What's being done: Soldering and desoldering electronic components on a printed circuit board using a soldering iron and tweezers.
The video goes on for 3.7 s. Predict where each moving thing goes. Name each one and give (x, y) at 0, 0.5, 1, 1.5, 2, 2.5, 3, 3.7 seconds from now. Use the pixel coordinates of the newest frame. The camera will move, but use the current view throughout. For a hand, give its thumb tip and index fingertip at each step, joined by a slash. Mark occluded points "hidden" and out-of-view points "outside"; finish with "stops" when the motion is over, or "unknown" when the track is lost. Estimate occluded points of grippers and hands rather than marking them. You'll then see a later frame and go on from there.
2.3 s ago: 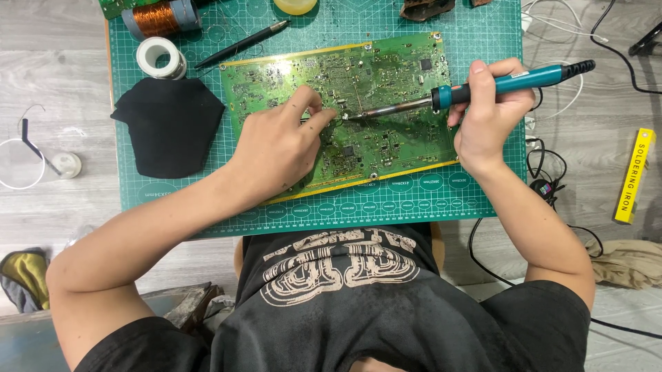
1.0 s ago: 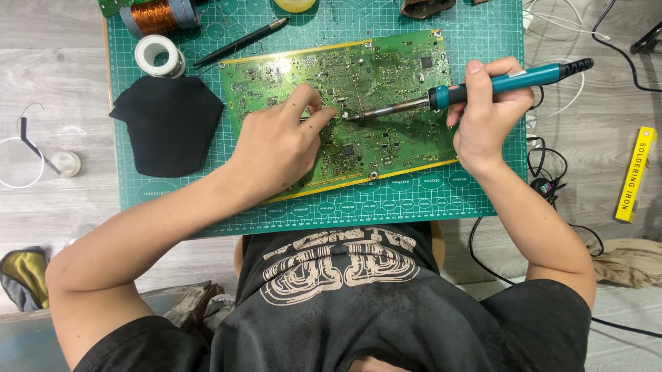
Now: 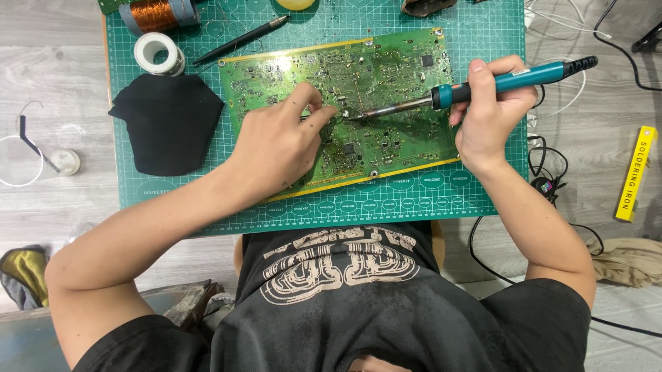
teal and black soldering iron: (465, 91) (488, 84) (499, 77) (496, 78) (493, 72) (512, 40) (490, 26) (472, 27)
small metal tweezers: (307, 116) (308, 113) (309, 100) (310, 99) (312, 94) (299, 79) stops
left hand: (311, 118)/(330, 106) (307, 118)/(330, 106) (297, 98)/(334, 97) (298, 96)/(337, 98) (299, 104)/(331, 98) (306, 87)/(324, 75) (316, 93)/(331, 80) (308, 92)/(326, 87)
right hand: (477, 61)/(483, 83) (503, 54)/(504, 78) (520, 48)/(517, 71) (515, 48)/(516, 75) (513, 44)/(513, 71) (556, 29)/(517, 41) (512, 30)/(492, 30) (498, 48)/(461, 53)

